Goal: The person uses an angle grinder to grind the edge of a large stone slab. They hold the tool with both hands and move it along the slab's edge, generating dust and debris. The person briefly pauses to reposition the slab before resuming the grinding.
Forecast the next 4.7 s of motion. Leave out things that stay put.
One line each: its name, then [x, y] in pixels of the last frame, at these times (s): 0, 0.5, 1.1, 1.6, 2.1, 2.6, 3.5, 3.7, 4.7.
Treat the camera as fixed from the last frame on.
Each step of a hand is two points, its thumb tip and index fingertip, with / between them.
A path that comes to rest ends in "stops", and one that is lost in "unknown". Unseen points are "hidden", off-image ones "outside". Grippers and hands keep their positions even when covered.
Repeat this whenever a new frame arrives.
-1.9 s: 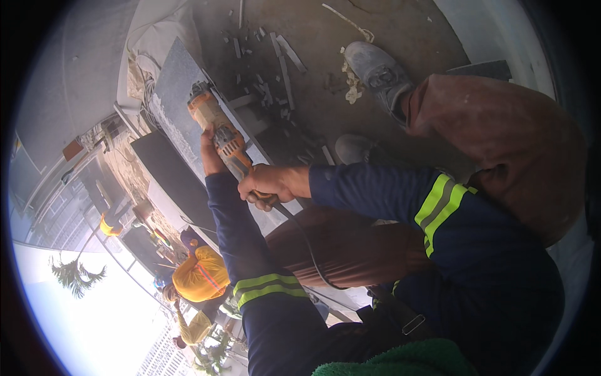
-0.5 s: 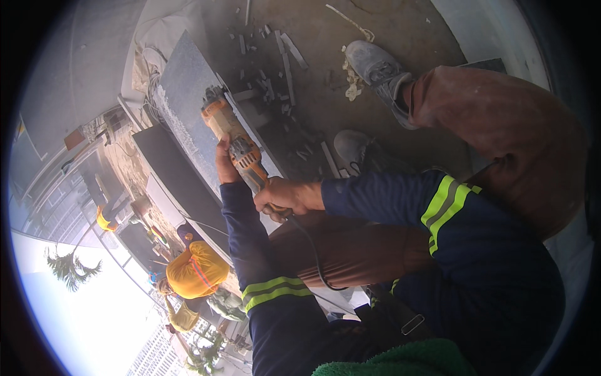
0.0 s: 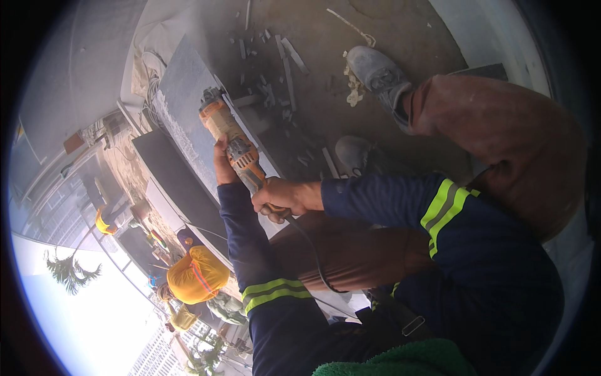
orange corded angle grinder: [237, 148] [232, 127] [238, 132] [245, 148] [250, 155] [248, 152] [238, 124] [239, 126] [251, 159]
left hand: [219, 137]/[237, 135] [217, 117]/[235, 116] [222, 122]/[237, 120] [227, 138]/[245, 136] [233, 145]/[250, 142] [232, 142]/[248, 138] [220, 115]/[240, 116] [223, 118]/[239, 117] [232, 149]/[250, 145]
right hand: [255, 208]/[260, 208] [247, 184]/[252, 183] [255, 190]/[259, 189] [264, 209]/[270, 208] [271, 216]/[277, 215] [269, 213]/[274, 212] [250, 179]/[255, 179] [254, 185]/[260, 183] [273, 220]/[279, 219]

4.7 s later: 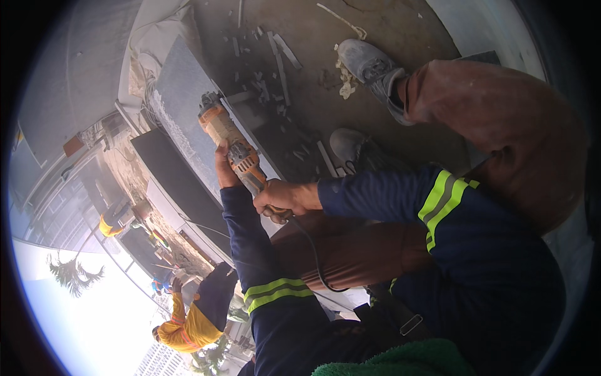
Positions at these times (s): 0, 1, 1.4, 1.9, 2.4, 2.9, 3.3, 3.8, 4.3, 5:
orange corded angle grinder: [237, 151] [230, 133] [230, 130] [235, 145] [242, 156] [247, 163] [243, 158] [234, 139] [231, 130] [240, 151]
left hand: [219, 142]/[237, 139] [214, 125]/[230, 121] [211, 119]/[232, 118] [217, 134]/[235, 132] [222, 145]/[242, 142] [229, 152]/[245, 147] [224, 147]/[243, 144] [219, 130]/[236, 128] [212, 122]/[232, 121] [221, 142]/[240, 138]
right hand: [257, 211]/[263, 210] [246, 190]/[250, 189] [245, 184]/[250, 184] [254, 205]/[259, 203] [262, 216]/[268, 216] [267, 224]/[273, 223] [263, 218]/[268, 217] [252, 198]/[257, 196] [246, 187]/[252, 186] [260, 211]/[265, 210]

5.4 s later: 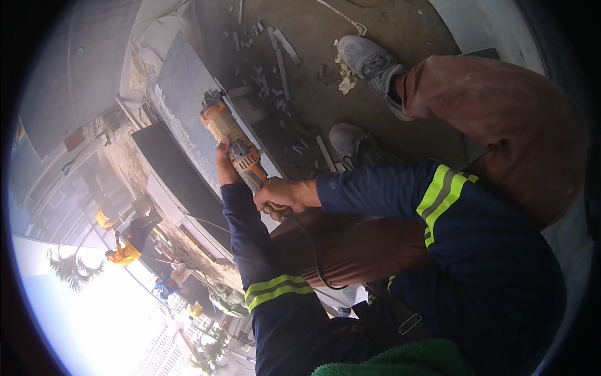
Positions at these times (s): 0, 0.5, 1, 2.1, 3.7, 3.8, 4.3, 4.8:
orange corded angle grinder: [239, 148] [237, 148] [229, 139] [191, 328] [168, 241] [155, 242] [150, 320] [212, 323]
left hand: [220, 139]/[239, 136] [222, 140]/[238, 136] [211, 130]/[232, 128] [173, 321]/[180, 300] [160, 253]/[167, 227] [157, 256]/[167, 237] [277, 360]/[281, 360] [357, 306]/[357, 298]
right hand: [257, 208]/[262, 207] [255, 209]/[259, 208] [246, 198]/[251, 196] [233, 342]/[237, 343] [194, 258]/[198, 244] [178, 265]/[181, 255] [169, 332]/[171, 330] [228, 331]/[230, 327]

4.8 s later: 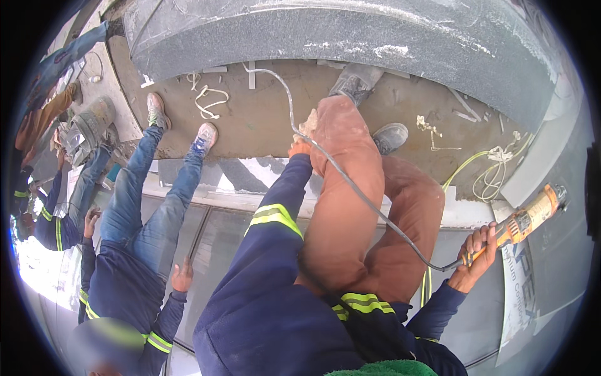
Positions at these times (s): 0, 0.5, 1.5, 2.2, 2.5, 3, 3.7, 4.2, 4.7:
orange corded angle grinder: [524, 222] [507, 264] [371, 250] outside outside [372, 228] [282, 299] [291, 331] [328, 324]
left hand: [312, 148]/[307, 133] [307, 178]/[303, 169] [187, 135]/[189, 112] [157, 337]/[153, 317] outside/[121, 348] [192, 204]/[188, 190] [182, 209]/[183, 206] [238, 191]/[245, 184] [178, 236]/[181, 226]
right hand: [495, 229]/[494, 223] [471, 270]/[476, 258] [312, 239]/[329, 226] outside outside [350, 219]/[357, 212] [271, 270]/[271, 270] [281, 317]/[284, 314] [317, 308]/[317, 305]

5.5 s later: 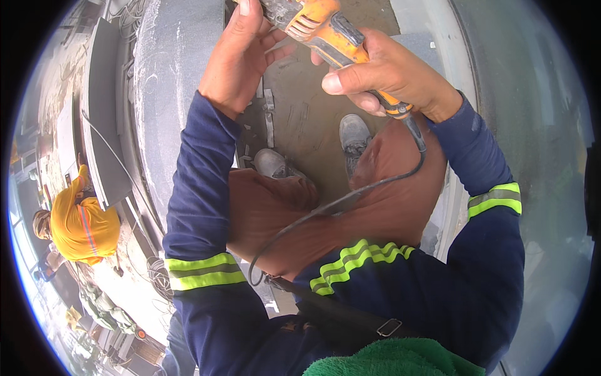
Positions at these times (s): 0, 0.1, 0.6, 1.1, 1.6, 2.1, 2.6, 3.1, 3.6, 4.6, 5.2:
orange corded angle grinder: [305, 17] outside hidden outside outside outside outside [479, 356] [477, 354] [504, 354] [473, 363]
right hand: [329, 83]/[320, 65] [315, 82]/[313, 69] outside outside outside/[291, 371] outside outside [436, 371]/[440, 353] [441, 368]/[447, 348] [454, 369]/[471, 349] [434, 371]/[445, 353]

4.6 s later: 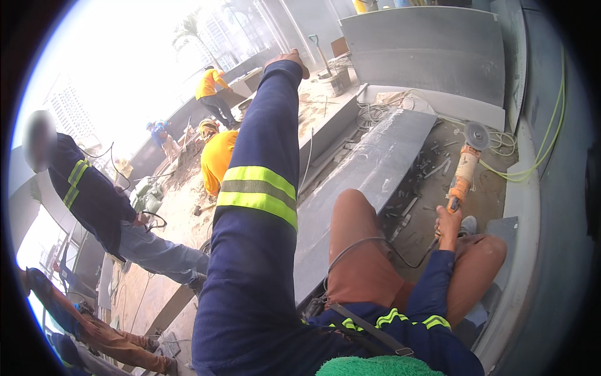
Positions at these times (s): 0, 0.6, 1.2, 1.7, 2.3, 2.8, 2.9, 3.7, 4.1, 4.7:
orange corded angle grinder: [462, 180] [448, 191] [433, 173] [419, 137] [361, 138] [376, 139] [387, 138] [446, 126] [453, 134] [452, 136]
left hand: [301, 73]/[292, 51] [363, 242]/[374, 208] [377, 222]/[378, 200] [411, 125]/[429, 132] [358, 126]/[369, 126] [374, 127]/[382, 130] [385, 127]/[392, 131] [450, 121]/[448, 126] [456, 129]/[455, 134] [454, 132]/[453, 137]
right hand: [440, 207]/[450, 201] [428, 216]/[436, 209] [415, 206]/[422, 198] [418, 155]/[417, 159] [363, 145]/[361, 147] [381, 148]/[380, 153] [392, 149]/[389, 153] [441, 130]/[440, 138] [449, 135]/[447, 141] [449, 138]/[446, 143]

